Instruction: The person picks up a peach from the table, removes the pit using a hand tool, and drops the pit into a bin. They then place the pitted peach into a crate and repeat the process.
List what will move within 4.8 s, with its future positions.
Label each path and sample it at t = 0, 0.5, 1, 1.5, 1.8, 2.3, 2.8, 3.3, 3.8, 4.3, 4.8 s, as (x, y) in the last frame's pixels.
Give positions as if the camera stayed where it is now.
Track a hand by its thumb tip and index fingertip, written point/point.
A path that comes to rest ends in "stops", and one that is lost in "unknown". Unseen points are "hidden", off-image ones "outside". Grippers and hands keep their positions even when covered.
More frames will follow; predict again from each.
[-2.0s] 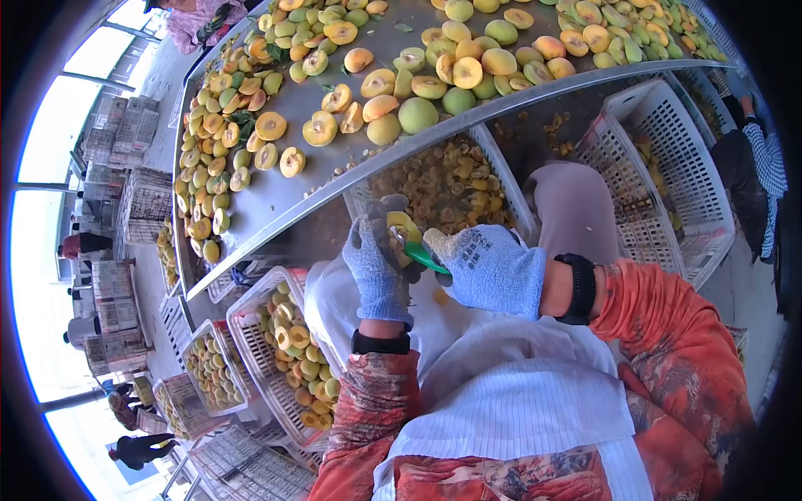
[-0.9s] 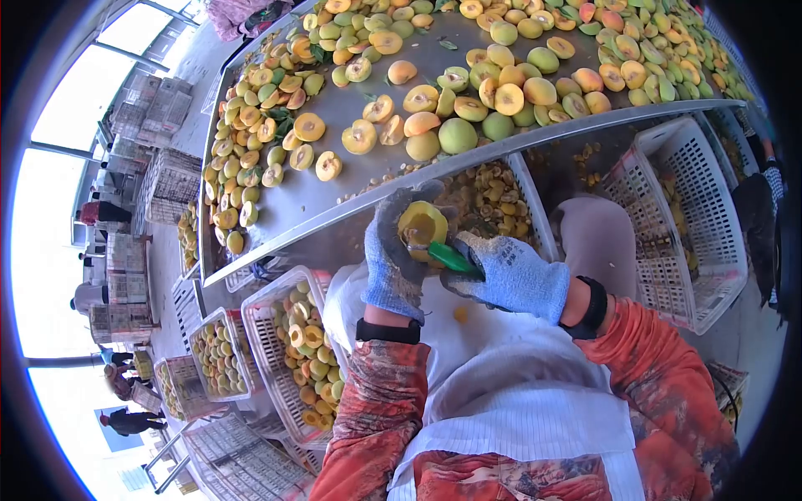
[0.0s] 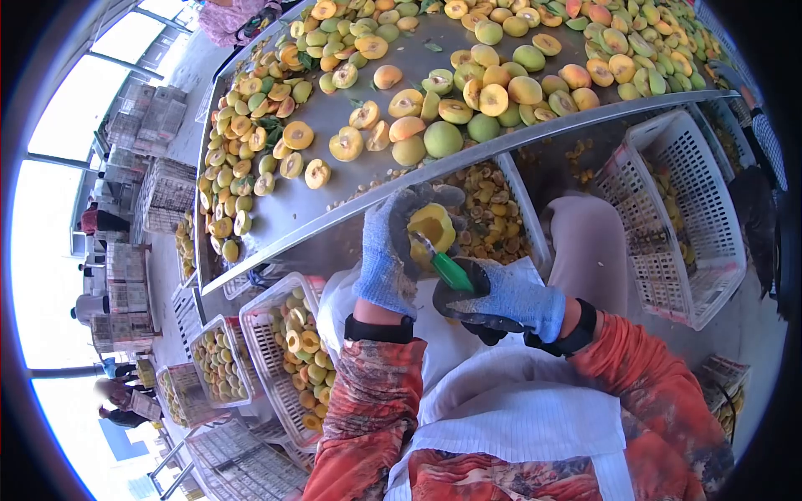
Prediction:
green-handled pitting tool: (446, 267) (450, 265) (443, 270) (466, 212) (451, 228) (450, 233) (403, 269) (434, 290) (436, 270) (427, 297) (429, 300)
yellow peach half: (431, 232) (431, 237) (425, 229) (309, 248) hidden hidden hidden hidden hidden hidden hidden
small yellow-orange peach half: (317, 174) (317, 174) (317, 174) (317, 174) (317, 174) (332, 175) (361, 265) (394, 292) (388, 271) (389, 281) (396, 280)
left hand: (412, 188)/(433, 184) (415, 194)/(442, 200) (406, 185)/(441, 190) (279, 232)/(298, 221) (267, 283)/(267, 281) (331, 169)/(322, 161) (354, 243)/(363, 224) (376, 272)/(381, 250) (358, 266)/(372, 224) (346, 260)/(365, 214) (362, 263)/(375, 221)
right hand: (442, 305)/(445, 287) (459, 293)/(452, 260) (440, 317)/(433, 288) (466, 240)/(470, 214) (454, 246)/(464, 222) (453, 254)/(456, 223) (425, 294)/(414, 249) (445, 322)/(440, 281) (447, 296)/(445, 259) (428, 323)/(429, 282) (424, 357)/(430, 315)

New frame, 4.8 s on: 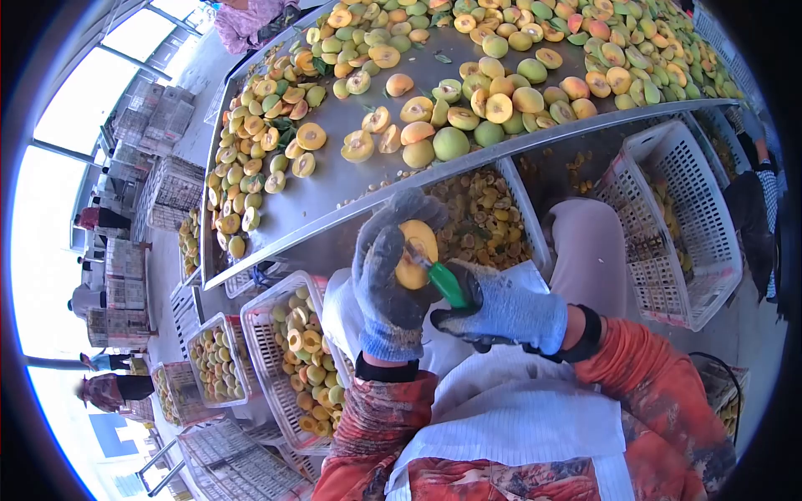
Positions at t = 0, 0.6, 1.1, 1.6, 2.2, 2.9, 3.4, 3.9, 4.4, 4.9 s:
green-handled pitting tool: (442, 278) (449, 263) (427, 282) (470, 228) (493, 219) (457, 231) (457, 272) (460, 276) (465, 250) (478, 251)
small yellow-orange peach half: (415, 253) (431, 227) (417, 257) hidden hidden hidden hidden hidden hidden hidden
orange blushed peach half: (417, 133) (417, 133) (417, 133) (417, 133) (417, 125) (420, 230) (428, 252) (437, 239) (323, 276) hidden
left hand: (383, 236)/(396, 201) (417, 213)/(414, 197) (393, 235)/(408, 222) (282, 310)/(276, 307) (414, 138)/(409, 110) (396, 209)/(427, 204) (404, 230)/(412, 216) (425, 215)/(429, 198) (295, 259)/(322, 249) (345, 172)/(343, 166)
right hand: (437, 331)/(442, 295) (448, 300)/(446, 284) (448, 309)/(428, 301) (472, 247)/(478, 229) (504, 236)/(508, 215) (492, 252)/(478, 211) (475, 304)/(468, 262) (469, 320)/(459, 304) (466, 287)/(461, 268) (486, 267)/(492, 247)

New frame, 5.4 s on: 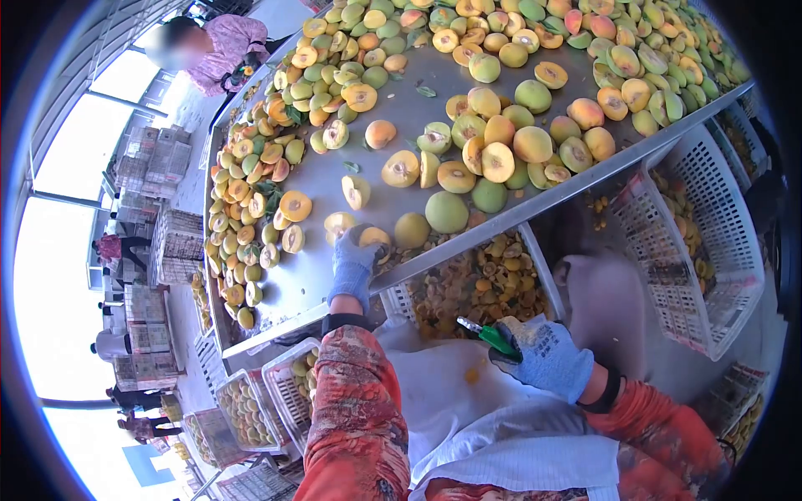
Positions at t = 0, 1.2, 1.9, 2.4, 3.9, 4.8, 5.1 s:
green-handled pitting tool: (493, 336) (429, 437) (431, 442) (420, 425) (467, 326) (477, 357) (431, 391)
small orange peach half: (373, 242) (396, 427) (410, 413) (398, 384) hidden hidden hidden
pale yellow peach half: (338, 227) (338, 227) (338, 227) (338, 227) (338, 227) (296, 329) (366, 383)
left hand: (376, 244)/(361, 220) (372, 412)/(383, 393) (396, 393)/(413, 371) (368, 350)/(408, 343) (297, 397)/(290, 388) (294, 333)/(304, 304) (336, 378)/(363, 345)
right hand: (496, 356)/(510, 338) (439, 453)/(437, 421) (434, 480)/(432, 453) (432, 455)/(415, 441) (473, 343)/(483, 324) (472, 386)/(483, 364) (445, 403)/(445, 381)

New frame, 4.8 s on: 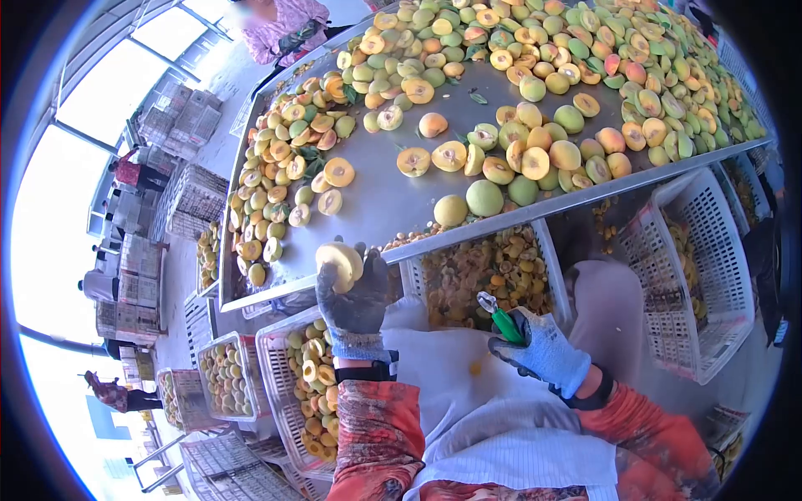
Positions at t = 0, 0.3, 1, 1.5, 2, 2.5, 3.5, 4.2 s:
green-handled pitting tool: (503, 321) (466, 336) (448, 377) (425, 401) (432, 386) (432, 353) (433, 360) (456, 349)
pale yellow peach half: (338, 266) (401, 326) (412, 389) (388, 391) (398, 379) (408, 359) (425, 321) (410, 299)
left hand: (338, 265)/(350, 245) (373, 315)/(401, 292) (394, 360)/(410, 344) (389, 367)/(369, 347) (387, 354)/(400, 340) (396, 315)/(384, 297) (416, 290)/(419, 282) (383, 273)/(406, 265)
right hand: (496, 348)/(507, 328) (477, 351)/(482, 326) (476, 396)/(461, 361) (420, 432)/(427, 402) (441, 411)/(439, 382) (441, 375)/(448, 352) (436, 392)/(440, 365) (451, 381)/(453, 361)

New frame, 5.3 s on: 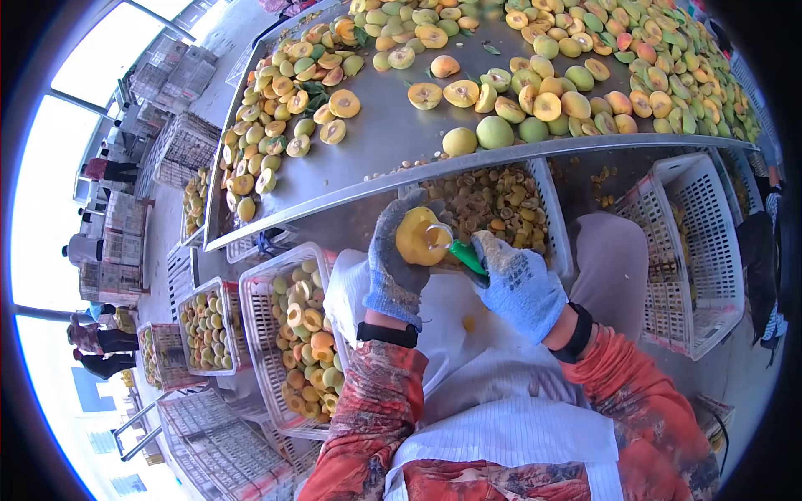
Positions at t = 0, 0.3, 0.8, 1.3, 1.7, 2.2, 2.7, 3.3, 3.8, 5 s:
green-handled pitting tool: (462, 253) (452, 253) (456, 260) (485, 241) (528, 209) (515, 208) (461, 258) (464, 290) (460, 293) (525, 216)
pale yellow peach half: (421, 237) (426, 241) (431, 235) (319, 288) hidden hidden hidden hidden hidden hidden
round yellow-skinned peach half: (459, 143) (459, 143) (459, 143) (459, 143) (459, 143) (420, 151) (431, 237) (438, 251) (449, 245) hidden
left hand: (393, 208)/(417, 196) (399, 208)/(424, 196) (396, 204)/(422, 191) (311, 271)/(313, 258) (437, 147)/(425, 130) (396, 126)/(423, 121) (420, 214)/(437, 191) (421, 223)/(436, 196) (433, 220)/(439, 207) (426, 151)/(417, 136)
right hand: (478, 262)/(484, 240) (473, 272)/(466, 241) (474, 279)/(466, 248) (480, 267)/(487, 232) (525, 226)/(536, 211) (516, 230)/(521, 196) (463, 283)/(485, 265) (466, 290)/(449, 314) (459, 334)/(457, 304) (525, 233)/(534, 223)

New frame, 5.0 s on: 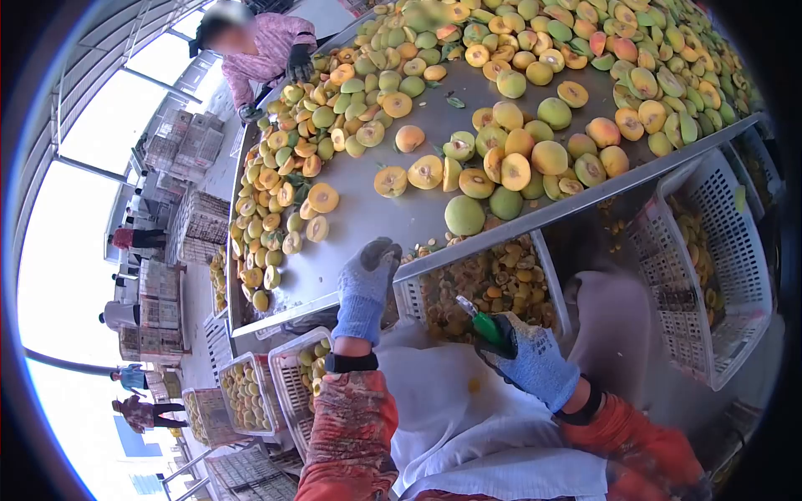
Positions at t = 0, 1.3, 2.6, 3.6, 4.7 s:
green-handled pitting tool: (484, 324) (423, 382) (422, 411) (406, 428) (411, 392)
large green peach half: (465, 215) (373, 415) (378, 435) (368, 421) (361, 406)
left hand: (388, 262)/(379, 244) (365, 387)/(388, 368) (385, 423)/(394, 394) (355, 401)/(372, 382) (345, 394)/(355, 368)
right hand: (482, 346)/(496, 328) (461, 402)/(437, 371) (426, 435)/(437, 403) (404, 453)/(420, 423) (421, 415)/(424, 389)

